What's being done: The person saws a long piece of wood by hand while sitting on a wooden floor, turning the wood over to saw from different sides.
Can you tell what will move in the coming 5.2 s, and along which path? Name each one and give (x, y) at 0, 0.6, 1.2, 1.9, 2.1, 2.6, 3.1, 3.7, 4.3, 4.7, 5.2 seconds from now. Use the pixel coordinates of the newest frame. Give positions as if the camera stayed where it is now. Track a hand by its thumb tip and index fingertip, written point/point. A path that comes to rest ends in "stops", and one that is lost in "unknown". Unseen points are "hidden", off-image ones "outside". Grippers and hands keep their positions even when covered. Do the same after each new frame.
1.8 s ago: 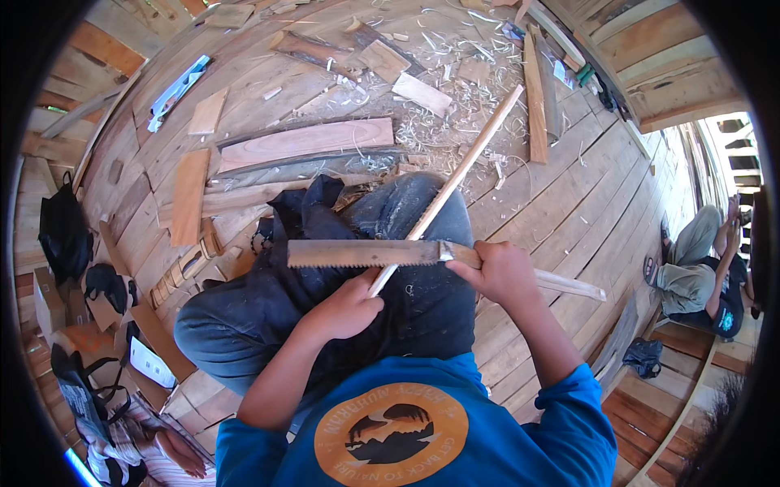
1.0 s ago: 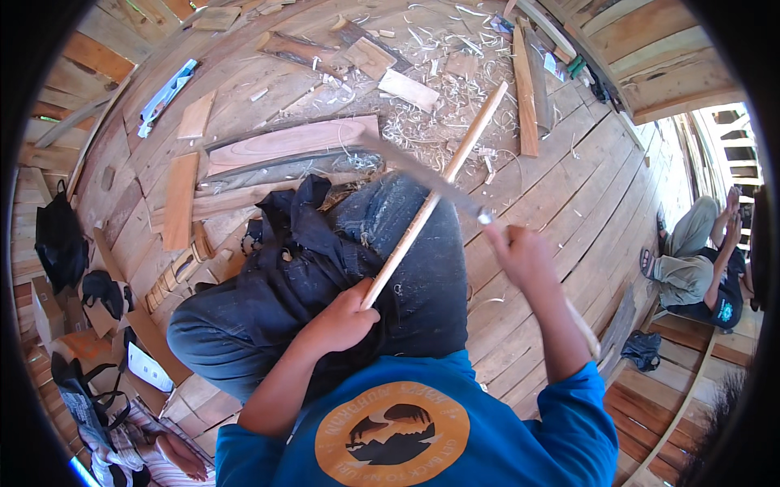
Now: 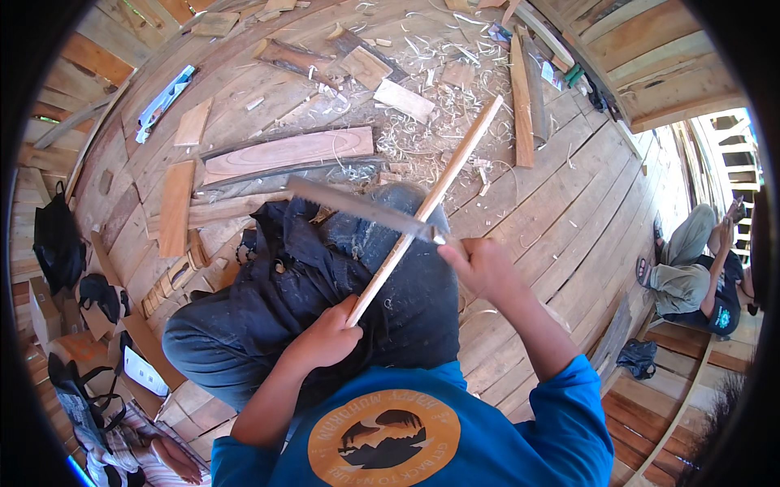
long pale wooden slat: (427, 209) (423, 205) (419, 202) (326, 213) (268, 245) (303, 318) (332, 269) (343, 264) (383, 261) (377, 259) (385, 257)
hand saw with long wooden handle: (436, 236) (448, 203) (439, 196) (502, 211) (464, 238) (451, 225) (472, 203) (437, 250) (437, 242) (429, 241) (471, 196)
left hand: (358, 328)/(364, 313) (357, 333)/(356, 319) (350, 339)/(348, 322) (426, 290)/(419, 276) (432, 280)/(419, 267) (446, 380)/(436, 348) (263, 302)/(261, 265) (317, 341)/(302, 331) (358, 350)/(355, 331) (355, 343)/(352, 323) (360, 346)/(360, 326)
right hand: (446, 242)/(472, 260) (450, 210)/(475, 227) (442, 203)/(466, 218) (499, 221)/(476, 254) (448, 264)/(452, 276) (429, 269)/(434, 253) (455, 243)/(458, 229) (439, 256)/(451, 272) (438, 254)/(469, 265) (431, 255)/(468, 254) (461, 217)/(490, 229)

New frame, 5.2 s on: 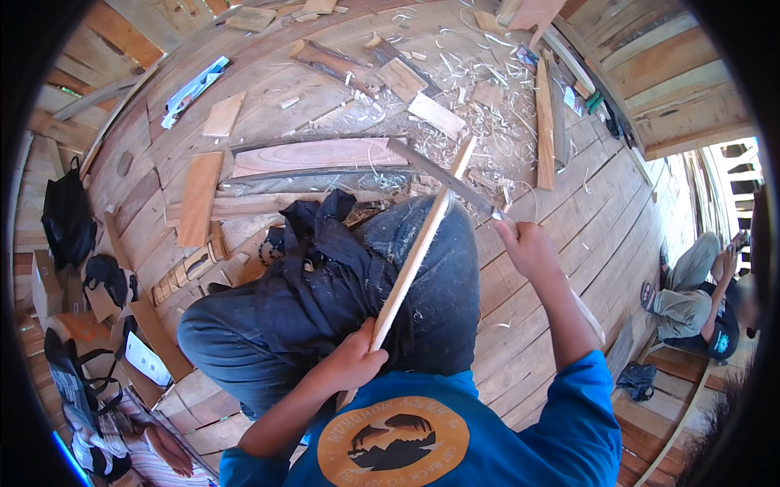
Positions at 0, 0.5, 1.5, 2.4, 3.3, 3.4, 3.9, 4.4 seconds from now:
long pale wooden slat: (411, 265) (409, 262) (420, 269) stops
hand saw with long wooden handle: (496, 213) (457, 240) (473, 251) (489, 224) (481, 223) (444, 267) (445, 268) (483, 213)
right hand: (486, 232)/(510, 245) (458, 254)/(491, 261) (466, 269)/(496, 270) (487, 236)/(515, 243) (478, 239)/(507, 245) (444, 283)/(478, 276) (446, 281)/(477, 270) (481, 219)/(506, 231)

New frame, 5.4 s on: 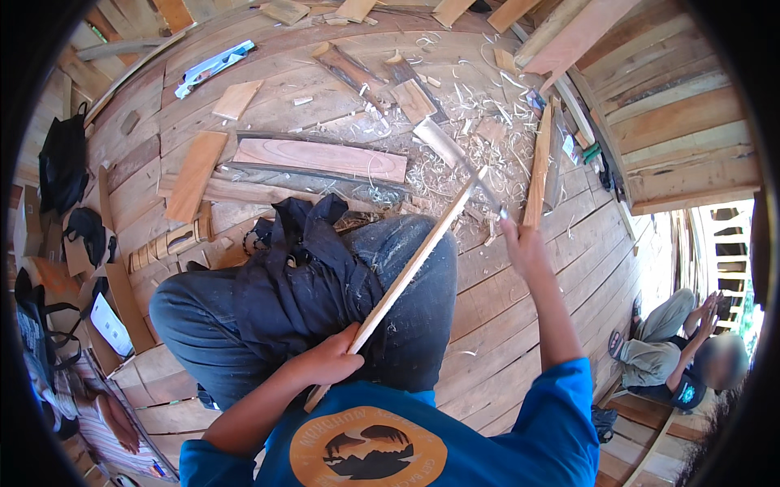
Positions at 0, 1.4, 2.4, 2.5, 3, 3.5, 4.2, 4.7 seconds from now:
long pale wooden slat: (401, 282) (393, 284) (406, 297) (405, 296) (405, 294) (407, 293) (409, 293) (412, 289)
hand saw with long wooden handle: (502, 214) (461, 236) (481, 254) (481, 253) (453, 273) (490, 236) (496, 228) (477, 246)
left hand: (358, 357)/(368, 332) (352, 365)/(367, 340) (354, 372)/(363, 359) (355, 372)/(363, 357) (355, 367)/(364, 355) (360, 369)/(368, 356) stops
right hand: (497, 219)/(508, 243) (459, 239)/(482, 251) (477, 265)/(493, 278) (477, 265)/(496, 277) (450, 286)/(475, 293) (486, 246)/(502, 262) (487, 242)/(504, 257) (480, 245)/(495, 261)

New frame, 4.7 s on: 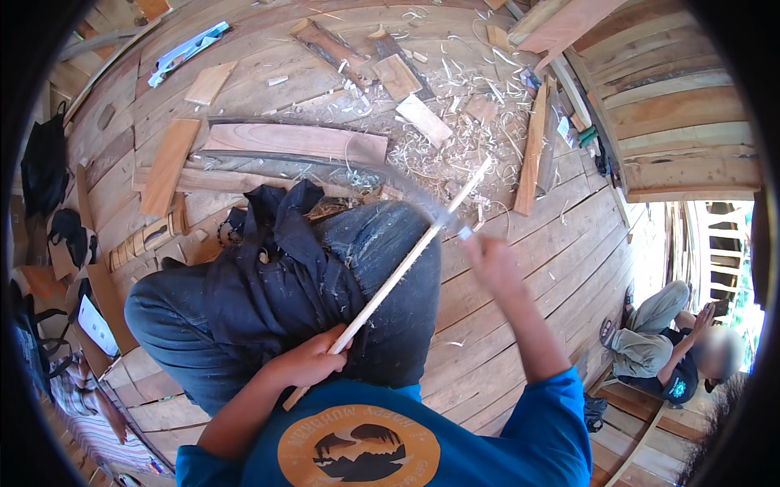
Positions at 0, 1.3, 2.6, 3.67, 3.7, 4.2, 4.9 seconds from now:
hand saw with long wooden handle: (464, 231) (478, 209) (490, 209) (446, 252) (461, 243) (505, 200) (540, 214)
left hand: (344, 363)/(349, 348) (341, 363)/(346, 349) (355, 345)/(351, 328) (355, 348)/(350, 329) (355, 347)/(351, 329) (354, 350)/(351, 331) (350, 358)/(352, 340)
right hand: (467, 231)/(483, 247) (477, 219)/(488, 229) (489, 215)/(504, 226) (459, 250)/(480, 260) (458, 250)/(479, 258) (500, 208)/(507, 229) (534, 219)/(531, 246)

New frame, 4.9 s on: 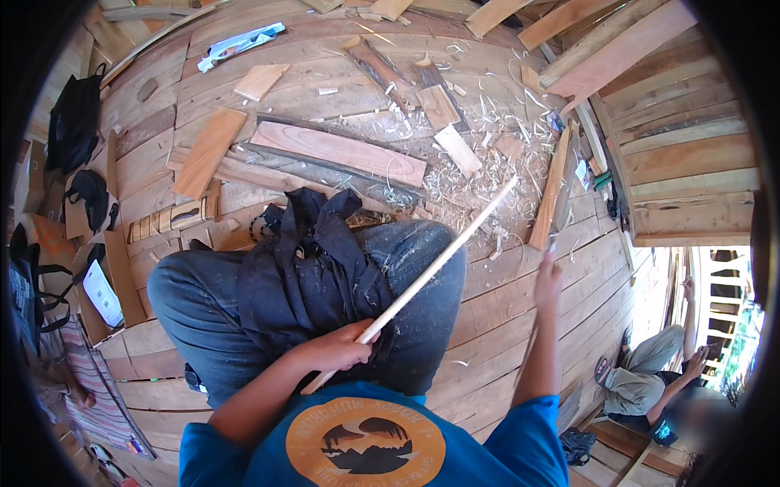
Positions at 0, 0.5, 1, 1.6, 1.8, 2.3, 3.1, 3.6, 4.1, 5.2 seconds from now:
long pale wooden slat: (418, 284) (325, 121) (254, 77) (158, 232) (191, 257) (294, 337) (365, 280) (384, 286) (392, 283) (397, 283)
hand saw with long wooden handle: (551, 247) (483, 262) (470, 261) (473, 260) (475, 260) (472, 217) (489, 238) (480, 269) (480, 269) (503, 247)
left hand: (369, 360)/(373, 344) (346, 227)/(344, 231) (298, 170)/(306, 174) (293, 177)/(254, 146) (314, 210)/(269, 169) (399, 308)/(363, 277) (328, 331)/(311, 319) (352, 336)/(339, 326) (354, 336)/(344, 324) (356, 337)/(348, 326)
right hand: (546, 251)/(540, 276) (469, 268)/(459, 290) (458, 260)/(459, 277) (460, 259)/(463, 275) (463, 257)/(464, 276) (444, 236)/(453, 225) (484, 251)/(477, 264) (475, 281)/(483, 297) (477, 279)/(488, 297) (488, 262)/(499, 283)

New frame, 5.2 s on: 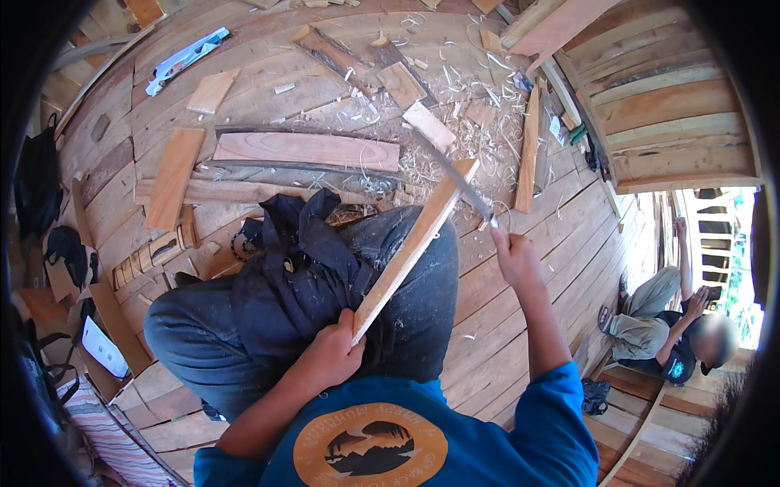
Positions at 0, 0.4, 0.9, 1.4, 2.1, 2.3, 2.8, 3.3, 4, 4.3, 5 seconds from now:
hand saw with long wooden handle: (492, 220) (494, 210) (424, 250) (427, 246) (429, 245) (431, 245) (431, 244) (431, 242) (422, 266) (451, 260) (440, 259)
right hand: (480, 238)/(493, 257) (482, 227)/(495, 246) (424, 264)/(443, 276) (423, 260)/(441, 274) (425, 257)/(442, 272) (426, 257)/(444, 274) (426, 257)/(444, 274) (425, 259)/(443, 273) (418, 282)/(438, 288) (454, 268)/(472, 279) (445, 267)/(458, 283)

